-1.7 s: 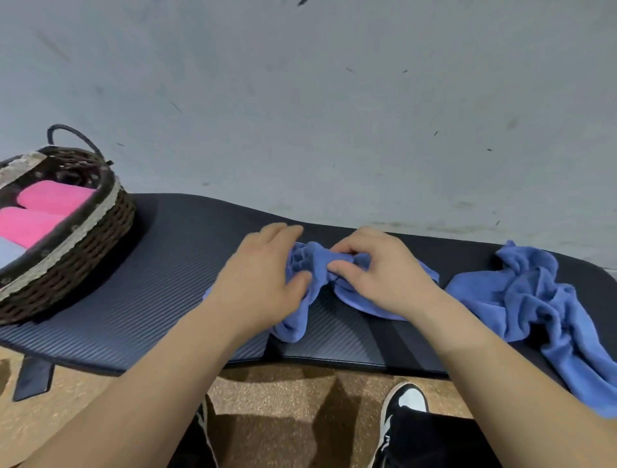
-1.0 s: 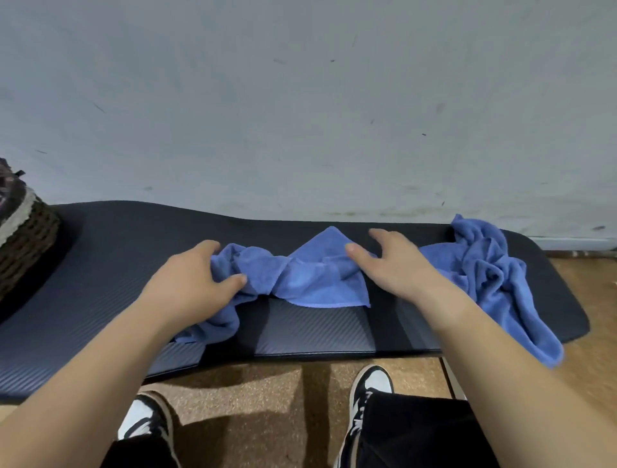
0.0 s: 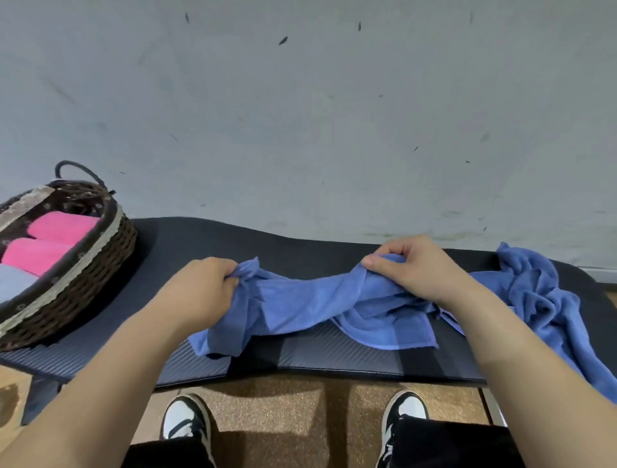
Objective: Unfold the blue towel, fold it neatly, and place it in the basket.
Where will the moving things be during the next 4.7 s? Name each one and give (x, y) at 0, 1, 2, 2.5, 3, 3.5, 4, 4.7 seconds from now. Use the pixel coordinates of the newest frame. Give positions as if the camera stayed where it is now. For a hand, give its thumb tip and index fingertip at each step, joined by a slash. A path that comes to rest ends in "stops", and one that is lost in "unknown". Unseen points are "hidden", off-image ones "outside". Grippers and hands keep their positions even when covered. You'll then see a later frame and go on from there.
blue towel: (310, 301) (307, 282) (324, 283) (331, 285) (285, 338) (306, 330) (303, 328) (280, 309)
left hand: (228, 278)/(220, 293) (275, 333)/(263, 326) (316, 299)/(308, 301) (241, 254)/(253, 246) (165, 356)/(194, 347) (255, 293)/(257, 267) (224, 291)/(219, 287) (204, 240)/(189, 246)
right hand: (362, 260)/(369, 271) (362, 254)/(373, 279) (373, 241)/(389, 273) (391, 228)/(403, 259) (330, 282)/(341, 322) (348, 286)/(370, 267) (312, 276)/(317, 265) (342, 242)/(346, 243)

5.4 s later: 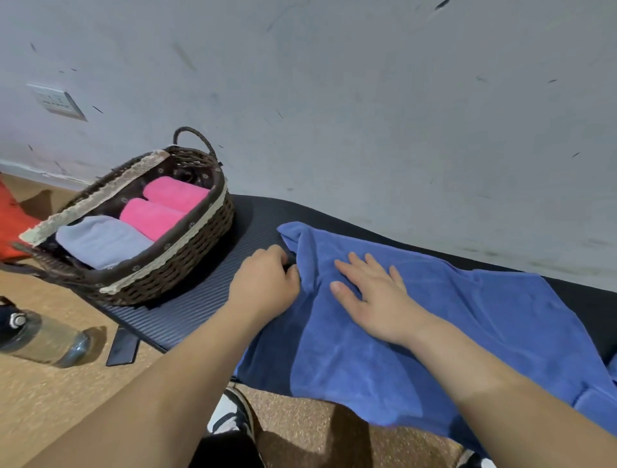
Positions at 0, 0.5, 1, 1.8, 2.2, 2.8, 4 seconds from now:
blue towel: (429, 314) (423, 311) (398, 335) (384, 329) (384, 329) (384, 329) (383, 313)
left hand: (293, 267)/(285, 272) (323, 283)/(308, 293) (222, 273)/(216, 271) (309, 275)/(293, 243) (331, 287)/(311, 251) (615, 434)/(574, 379) (559, 382)/(542, 391)
right hand: (335, 282)/(336, 259) (336, 277)/(332, 262) (335, 272)/(330, 259) (343, 272)/(351, 260) (375, 288)/(372, 262) (583, 351)/(577, 324) (557, 258)/(529, 266)

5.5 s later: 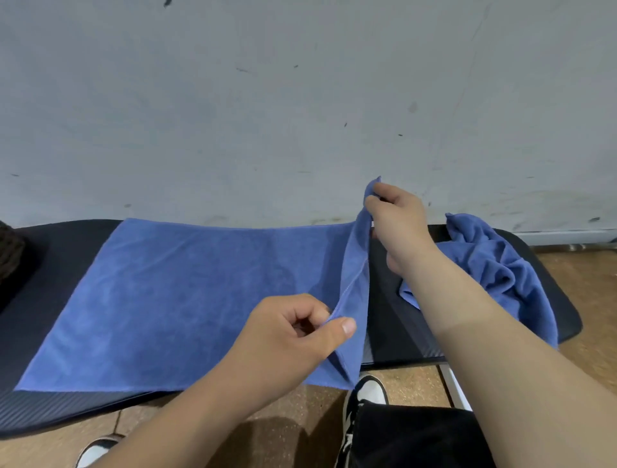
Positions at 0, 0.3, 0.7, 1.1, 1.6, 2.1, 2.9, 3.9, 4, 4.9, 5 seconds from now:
blue towel: (236, 301) (210, 311) (142, 318) (167, 317) (196, 317) (225, 327) (236, 337) (233, 334) (234, 331) (236, 333) (237, 335)
left hand: (349, 319)/(318, 344) (176, 313)/(149, 354) (30, 332)/outside (47, 329)/(18, 362) (136, 323)/(126, 309) (117, 306)/(125, 296) (122, 306)/(122, 307) (116, 301)/(113, 309) (112, 301)/(110, 310) (120, 307)/(118, 301) (118, 308)/(118, 311)
right hand: (375, 207)/(376, 213) (239, 196)/(255, 207) (108, 208)/(139, 211) (144, 240)/(167, 224) (195, 297)/(240, 258) (250, 255)/(246, 243) (260, 255)/(257, 252) (254, 237)/(260, 238) (256, 234)/(261, 236) (259, 246)/(261, 239) (263, 249)/(262, 239)

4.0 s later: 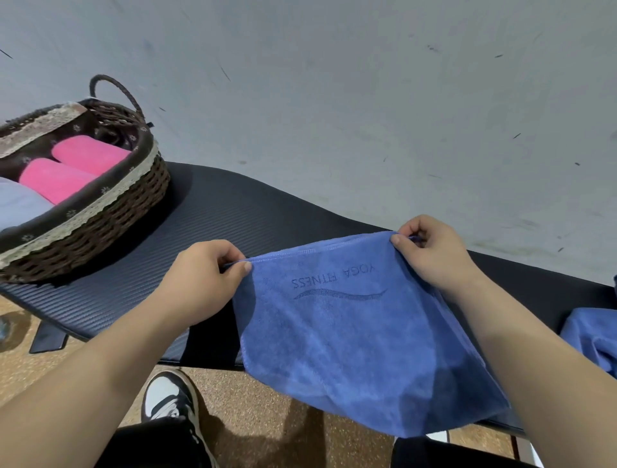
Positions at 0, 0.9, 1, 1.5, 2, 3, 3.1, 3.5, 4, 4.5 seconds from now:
blue towel: (359, 333) (355, 333) (356, 336) (358, 339) (406, 445) (365, 312) (365, 311) (368, 311) (368, 311) (366, 305)
left hand: (247, 261)/(244, 269) (249, 268)/(247, 261) (248, 269)/(248, 272) (248, 249)/(248, 249) (192, 260)/(204, 265) (296, 206)/(294, 195) (308, 214)/(300, 185) (327, 328)/(320, 279) (282, 436)/(278, 393) (273, 370)/(267, 368)
right hand: (394, 234)/(399, 238) (389, 246)/(392, 240) (392, 251)/(390, 239) (435, 254)/(436, 246) outside (457, 238)/(458, 237) (457, 236)/(458, 227) (378, 322)/(398, 281) (359, 412)/(360, 339) (371, 400)/(364, 337)

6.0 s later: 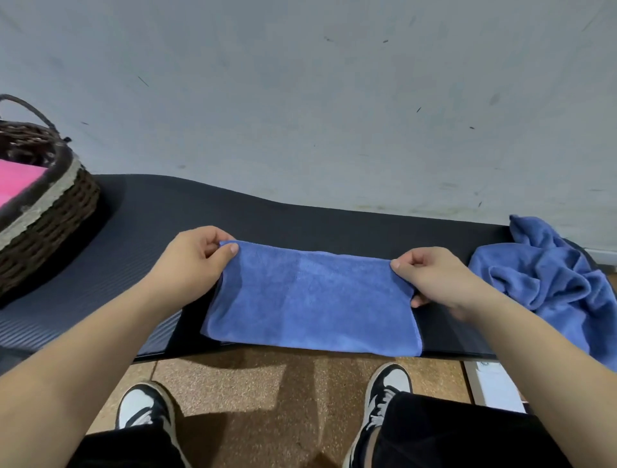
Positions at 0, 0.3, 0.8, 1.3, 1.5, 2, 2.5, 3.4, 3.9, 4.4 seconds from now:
blue towel: (313, 297) (316, 296) (311, 294) (272, 282) (270, 282) (322, 290) (320, 281) (344, 287) (344, 285) (274, 294)
left hand: (233, 243)/(236, 250) (238, 244)/(236, 246) (251, 257)/(232, 260) (194, 229)/(185, 198) (210, 206)/(189, 172) (349, 249)/(321, 214) (304, 260)/(266, 235) (353, 250)/(341, 231) (356, 281)/(331, 255) (274, 294)/(282, 253)
right hand: (392, 262)/(396, 277) (393, 257)/(394, 268) (328, 286)/(333, 254) (273, 290)/(289, 248) (304, 243)/(300, 230) (366, 240)/(354, 273) (345, 263)/(361, 274) (359, 252)/(349, 270) (362, 246)/(361, 258) (300, 280)/(294, 270)

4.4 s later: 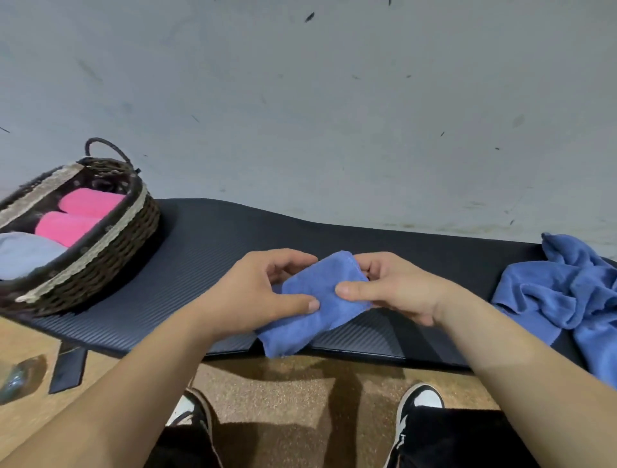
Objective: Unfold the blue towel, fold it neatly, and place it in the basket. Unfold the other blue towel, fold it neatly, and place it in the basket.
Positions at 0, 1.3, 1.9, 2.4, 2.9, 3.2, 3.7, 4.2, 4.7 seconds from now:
blue towel: (316, 302) (120, 207) (124, 211) (117, 203) (124, 216) (119, 210) (87, 207) stops
blue towel: (571, 297) (571, 297) (571, 297) (571, 297) (571, 297) (571, 297) (571, 297) (613, 298) (407, 268)
left hand: (315, 303)/(321, 267) (55, 190)/(45, 182) (74, 221)/(83, 203) (73, 197)/(70, 198) (98, 214)/(100, 212) (88, 200)/(83, 192) (289, 250)/(290, 241) (422, 296)/(427, 285) (354, 301)/(342, 242)
right hand: (337, 291)/(331, 283) (84, 186)/(97, 197) (79, 193)/(81, 195) (90, 194)/(93, 199) (102, 186)/(105, 204) (104, 184)/(109, 201) (313, 256)/(320, 270) (501, 299)/(526, 304) (351, 249)/(358, 261)

